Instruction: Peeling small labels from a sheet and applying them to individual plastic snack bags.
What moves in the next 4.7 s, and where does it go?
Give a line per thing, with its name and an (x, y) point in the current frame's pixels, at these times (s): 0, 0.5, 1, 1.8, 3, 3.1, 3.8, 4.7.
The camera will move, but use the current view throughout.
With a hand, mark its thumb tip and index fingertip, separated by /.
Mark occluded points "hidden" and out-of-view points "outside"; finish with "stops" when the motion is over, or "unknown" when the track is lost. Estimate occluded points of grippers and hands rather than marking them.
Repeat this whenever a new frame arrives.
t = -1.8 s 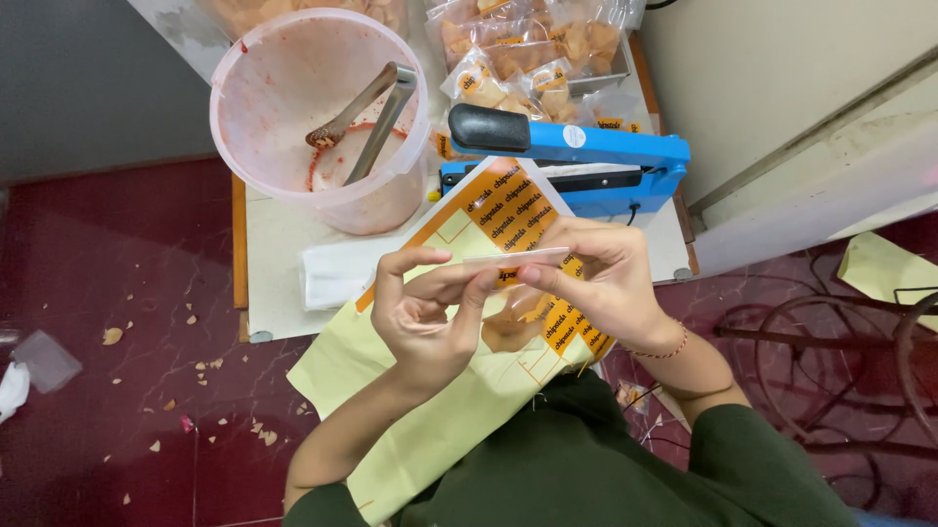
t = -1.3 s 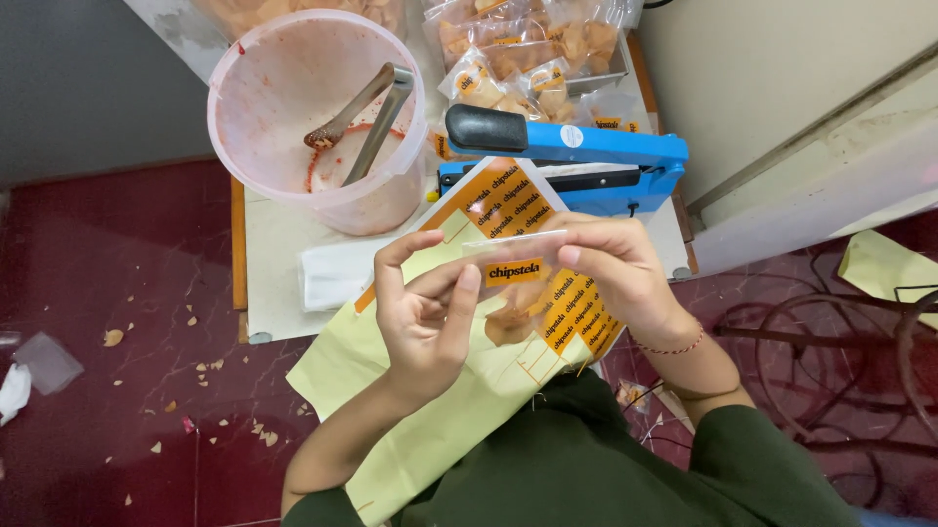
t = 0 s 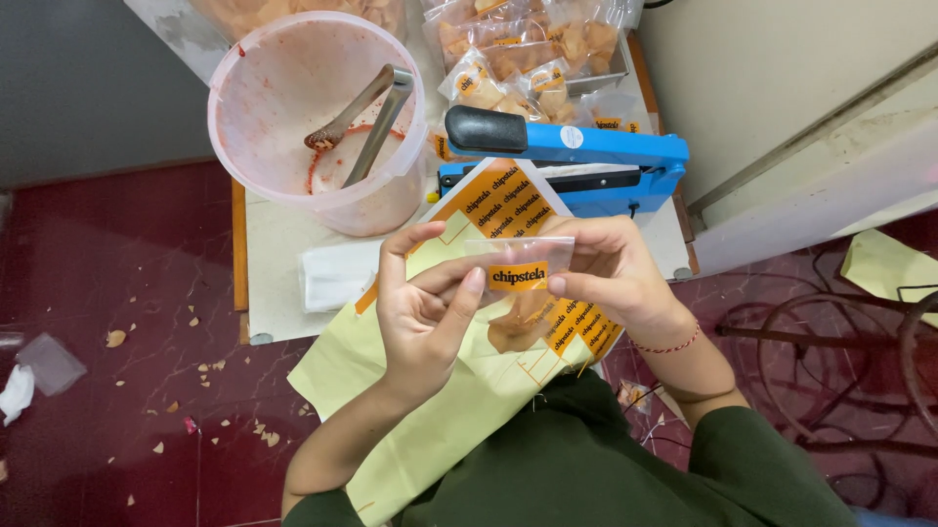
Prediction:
small clear snack bag: (520, 293) (522, 292) (518, 279) (550, 124) (607, 32) stops
small clear snack bag: hidden hidden hidden hidden outside outside (467, 211) (436, 262)
yellow sheet of orange labels: (447, 360) (447, 360) (447, 360) (447, 360) (447, 360) (447, 360) (447, 360) (461, 340)
left hand: (481, 272)/(443, 222) (481, 278)/(442, 231) (475, 263)/(443, 222) (467, 138)/(411, 61) (493, 66)/(495, 45) (494, 64)/(495, 29) (448, 200)/(466, 199) (452, 242)/(453, 249)
right hand: (538, 282)/(516, 249) (520, 286)/(507, 244) (547, 255)/(520, 232) (599, 81)/(580, 74) outside outside (540, 158)/(529, 136) (511, 296)/(508, 255)

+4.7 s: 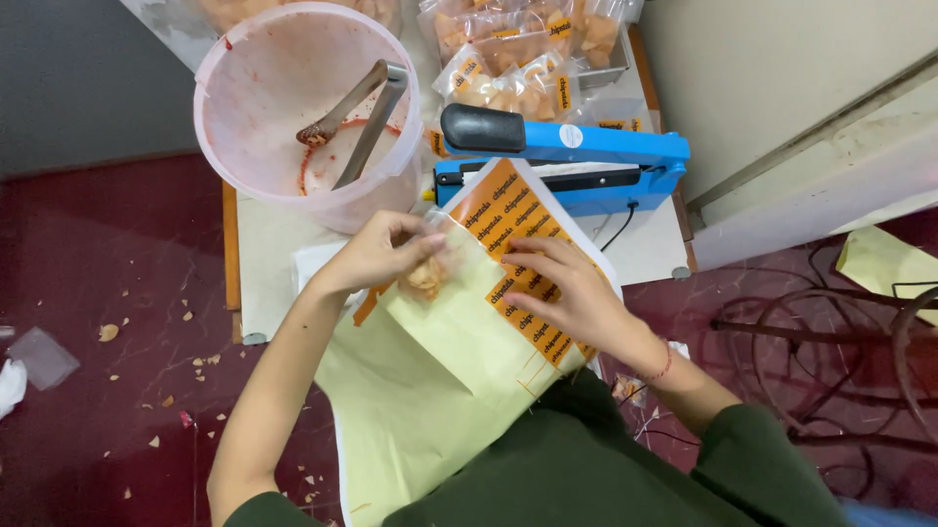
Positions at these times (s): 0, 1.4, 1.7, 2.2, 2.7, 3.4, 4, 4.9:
small clear snack bag: (429, 263) (438, 270) (438, 272) (441, 272) (442, 270) (441, 262) (440, 259) (456, 230)
yellow sheet of orange labels: (454, 344) (471, 357) (470, 357) (472, 358) (474, 358) (481, 359) (483, 358) (474, 366)
left hand: (446, 243)/(447, 250) (453, 243)/(447, 263) (458, 242)/(453, 261) (458, 240)/(453, 259) (456, 239)/(453, 259) (455, 229)/(454, 250) (452, 230)/(451, 247) (459, 220)/(469, 222)
right hand: (505, 299)/(503, 257) (511, 311)/(509, 311) (513, 311)/(509, 312) (517, 308)/(518, 314) (524, 307)/(525, 313) (535, 312)/(540, 321) (534, 309)/(526, 316) (560, 284)/(545, 285)

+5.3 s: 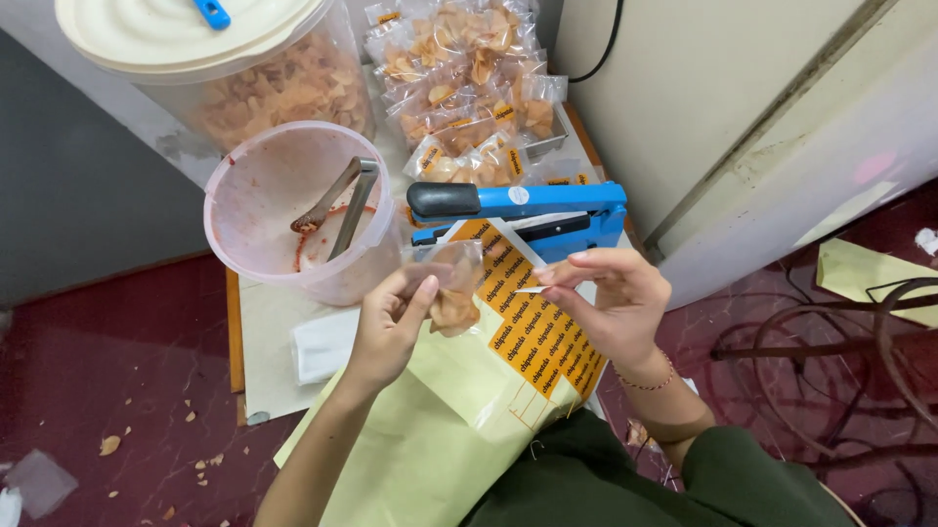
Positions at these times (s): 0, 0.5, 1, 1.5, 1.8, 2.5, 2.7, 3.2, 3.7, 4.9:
small clear snack bag: (447, 288) (466, 288) (468, 291) (473, 294) (477, 301) (501, 340) (506, 222) (531, 105) (540, 106) hidden
orange chipstela label: (531, 290) (478, 302) (474, 295) (479, 301) (483, 303) hidden hidden hidden hidden hidden
left hand: (427, 278)/(446, 263) (451, 299)/(463, 266) (463, 312)/(472, 263) (477, 323)/(477, 268) (471, 309)/(481, 284) (465, 348)/(483, 334) (439, 288)/(435, 238) (459, 240)/(455, 190) (469, 247)/(474, 205) (451, 257)/(463, 226)
right hand: (545, 288)/(569, 255) (501, 299)/(506, 231) (493, 294)/(501, 224) (493, 301)/(505, 237) (484, 312)/(505, 254) (514, 340)/(513, 282) (550, 214)/(535, 180) (503, 92)/(497, 80) (550, 111)/(563, 84) (568, 139)/(542, 147)

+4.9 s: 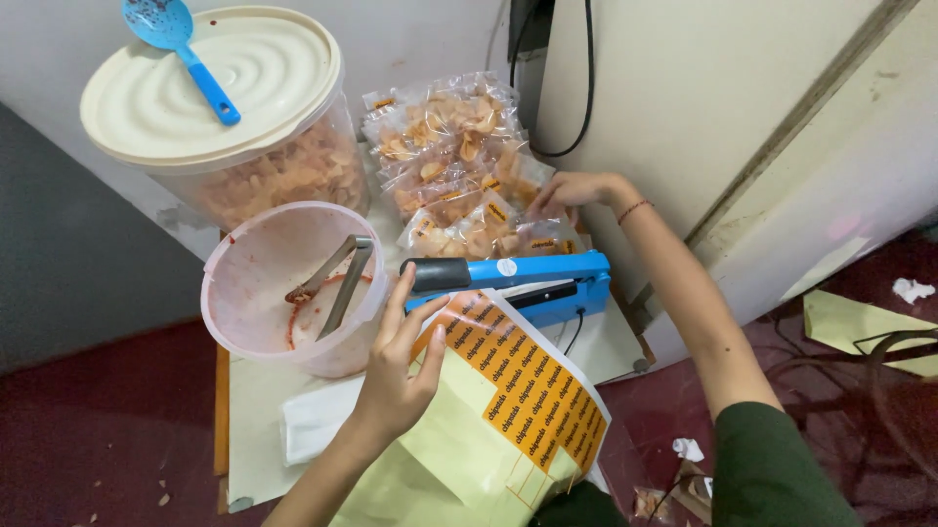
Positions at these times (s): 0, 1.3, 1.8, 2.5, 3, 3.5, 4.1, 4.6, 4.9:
small clear snack bag: (539, 227) (454, 400) (482, 458) (488, 469) (489, 478) stops
yellow sheet of orange labels: (462, 439) (462, 439) (420, 454) stops
left hand: (440, 332)/(451, 301) (472, 396)/(478, 375) (473, 489)/(474, 487) (482, 497)/(463, 500) (487, 506)/(477, 502) (475, 512)/(476, 499) stops
right hand: (550, 210)/(527, 218) (477, 382)/(457, 364) (502, 411)/(476, 416) (501, 427)/(496, 437) (508, 418)/(513, 420) (521, 408)/(518, 413) (551, 377)/(545, 388) (541, 371)/(532, 376) (532, 372)/(517, 360)

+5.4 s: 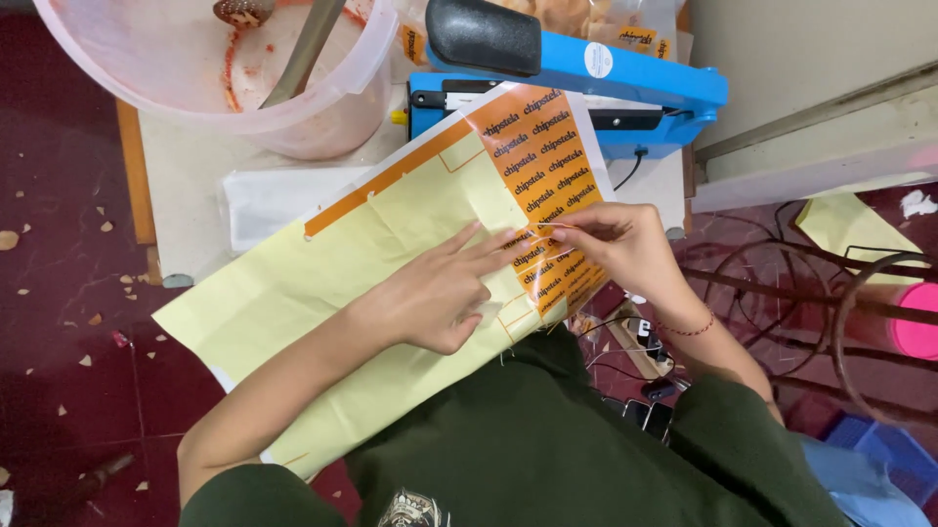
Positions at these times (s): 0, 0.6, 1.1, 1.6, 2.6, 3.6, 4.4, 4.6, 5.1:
small clear snack bag: (475, 312) (473, 307) (471, 305) (471, 303) (472, 299) (468, 300) (469, 299) (469, 298) (461, 284)
thin strip of label trim: (553, 225) (561, 215) (573, 202) (579, 189) hidden hidden hidden hidden hidden
left hand: (472, 321)/(478, 309) (465, 317)/(464, 307) (463, 314)/(461, 307) (466, 314)/(463, 307) (463, 316)/(457, 312) (460, 317)/(456, 311) (460, 318)/(457, 311) (459, 317)/(457, 311) (460, 289)/(464, 294)
right hand: (555, 233)/(552, 224) (580, 222)/(580, 208) (597, 212)/(598, 200) (605, 198)/(607, 187) (510, 171)/(520, 172) (528, 175)/(537, 169) (517, 157)/(519, 160) (520, 156)/(522, 159) (509, 173)/(512, 160)

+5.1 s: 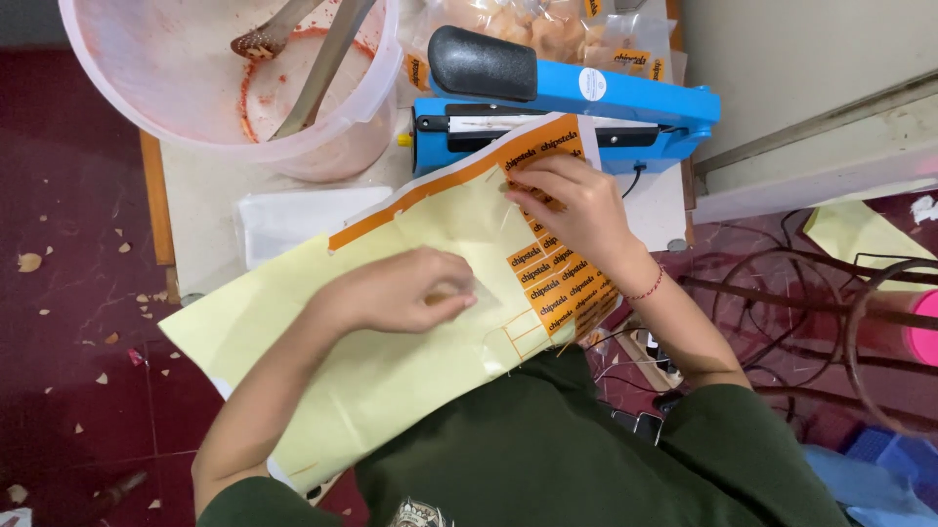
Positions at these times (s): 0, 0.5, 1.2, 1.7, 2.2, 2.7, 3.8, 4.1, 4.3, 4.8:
small clear snack bag: (466, 299) (475, 195) (469, 191) (449, 184) stops
yellow sheet of orange labels: (410, 300) (422, 307) (439, 306) (432, 306) (434, 304) (434, 304) (434, 304) (434, 304) (434, 304) (423, 307)
thin strip of label trim: hidden hidden hidden (540, 230) (570, 242) (589, 254) (584, 260) (605, 283) (617, 295) hidden
left hand: (465, 303)/(469, 308) (480, 181)/(491, 170) (472, 159)/(466, 189) (461, 149)/(443, 198) (458, 146)/(450, 182) (459, 150)/(453, 179) (463, 142)/(450, 192) (455, 140)/(444, 191) (458, 140)/(448, 189) (452, 146)/(443, 180)
right hand: (510, 190)/(513, 178) (517, 191)/(512, 190) (505, 221)/(508, 223) (532, 243)/(533, 244) (578, 255)/(584, 254) (617, 257)/(629, 259) (601, 260)/(591, 253) (622, 289)/(611, 288) (636, 314)/(625, 309) (563, 246)/(558, 235)

